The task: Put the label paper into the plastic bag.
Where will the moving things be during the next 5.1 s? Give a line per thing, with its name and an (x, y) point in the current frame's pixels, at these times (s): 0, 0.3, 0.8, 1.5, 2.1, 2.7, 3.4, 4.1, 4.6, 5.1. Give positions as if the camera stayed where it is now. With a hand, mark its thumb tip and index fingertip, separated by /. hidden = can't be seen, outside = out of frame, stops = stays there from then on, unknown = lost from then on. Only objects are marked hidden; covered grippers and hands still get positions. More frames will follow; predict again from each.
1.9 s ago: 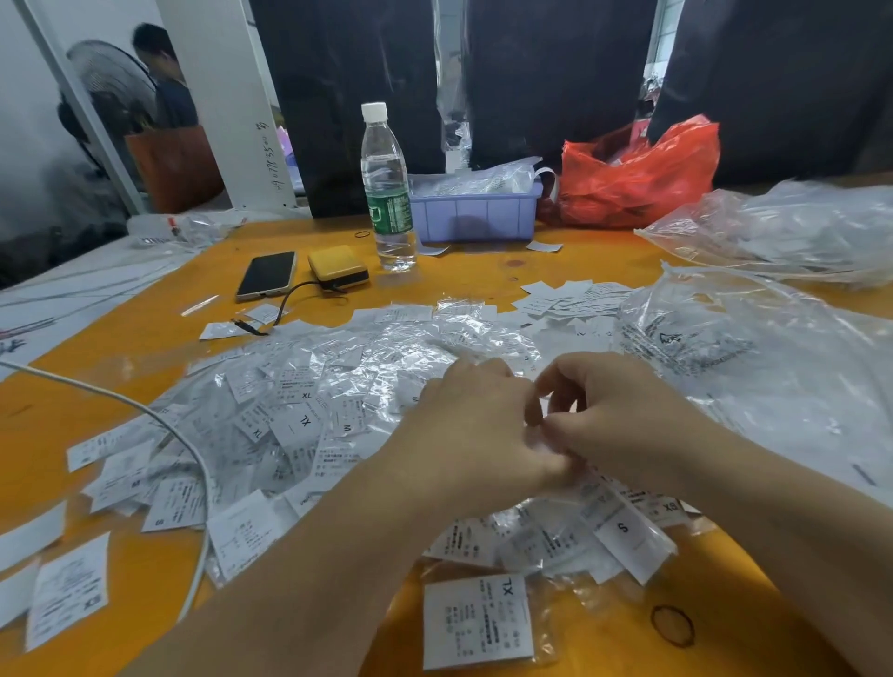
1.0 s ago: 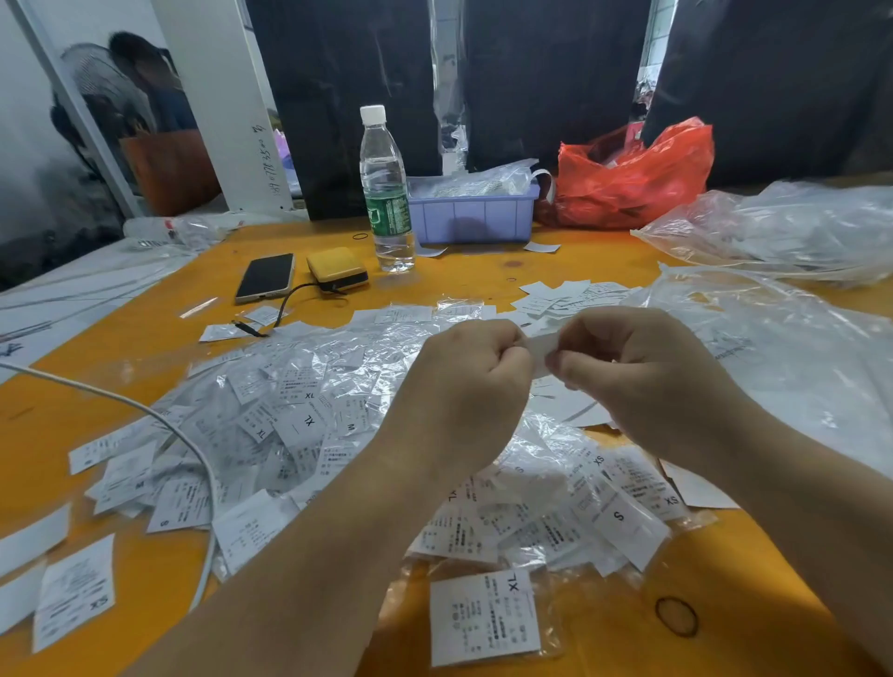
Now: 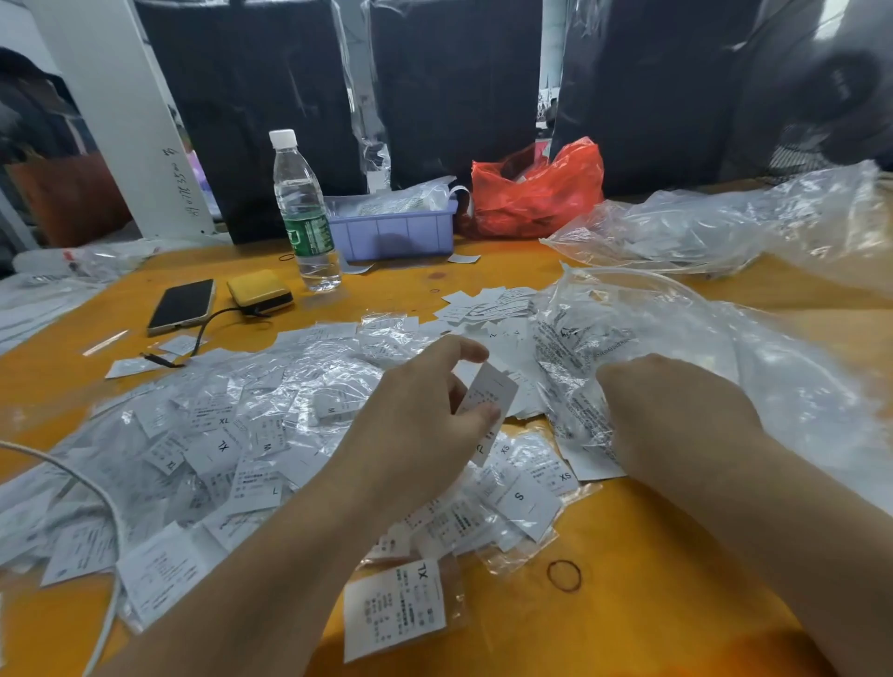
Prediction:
white XL label paper: (487, 405) (484, 404) (414, 357) (424, 353) (436, 376) (456, 332) (453, 340) (439, 387) (470, 384) (471, 301)
small clear plastic bag: hidden hidden (446, 345) (433, 346) (439, 355) (386, 334) (381, 300) (408, 383) (429, 387) (420, 376)
left hand: (503, 397)/(495, 347) (499, 396)/(490, 336) (395, 318)/(440, 332) (435, 315)/(441, 328) (440, 345)/(443, 348) (389, 297)/(387, 304) (394, 311)/(366, 281) (432, 362)/(441, 347) (443, 377)/(444, 387) (441, 344)/(435, 355)
right hand: (631, 410)/(615, 411) (625, 377)/(597, 364) (460, 348)/(443, 315) (427, 339)/(404, 351) (438, 351)/(424, 353) (472, 351)/(458, 325) (479, 339)/(443, 342) (443, 385)/(455, 405) (435, 374)/(442, 381) (468, 310)/(480, 249)

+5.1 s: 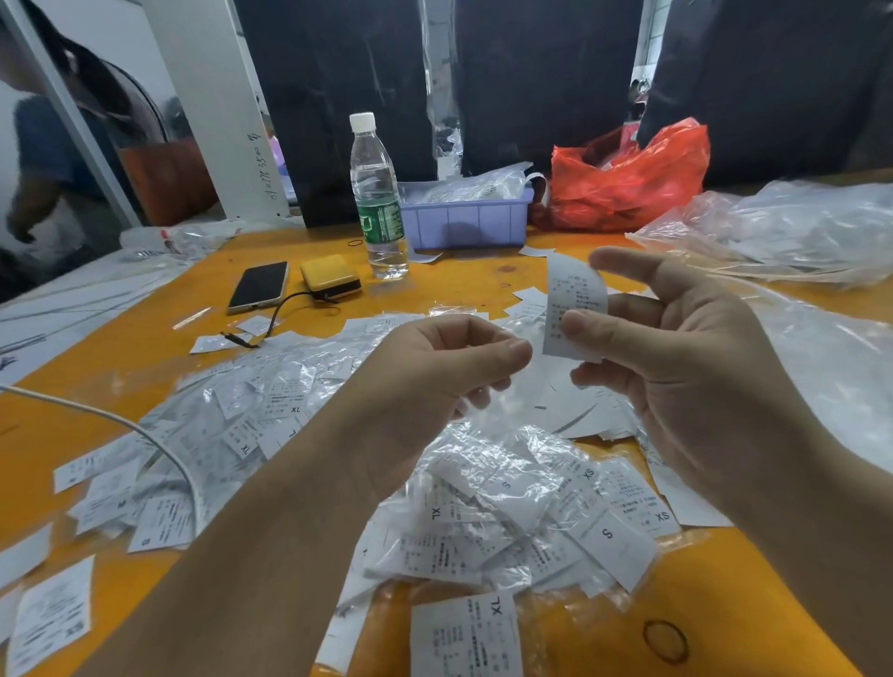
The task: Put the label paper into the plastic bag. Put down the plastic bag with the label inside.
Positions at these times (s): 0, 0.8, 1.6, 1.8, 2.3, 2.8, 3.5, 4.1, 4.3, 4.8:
white XL label paper: (573, 307) (575, 298) (576, 305) (572, 314) (553, 323) (576, 290) (573, 298) (551, 316) (549, 324) (494, 378)
small clear plastic bag: (511, 389) (517, 401) (512, 399) (509, 398) (497, 391) (493, 381) (499, 388) (501, 394) (501, 393) (494, 384)
left hand: (539, 356)/(528, 367) (548, 372)/(544, 374) (545, 370)/(539, 375) (543, 368)/(534, 374) (517, 347)/(525, 361) (524, 335)/(519, 358) (532, 347)/(530, 364) (537, 357)/(538, 369) (533, 355)/(540, 368) (530, 354)/(537, 361)
right hand: (575, 320)/(587, 247) (569, 314)/(594, 247) (549, 326)/(583, 266) (554, 334)/(566, 286) (551, 338)/(539, 357) (579, 302)/(563, 319) (581, 311)/(564, 331) (548, 329)/(539, 352) (573, 310)/(578, 309) (540, 345)/(536, 354)

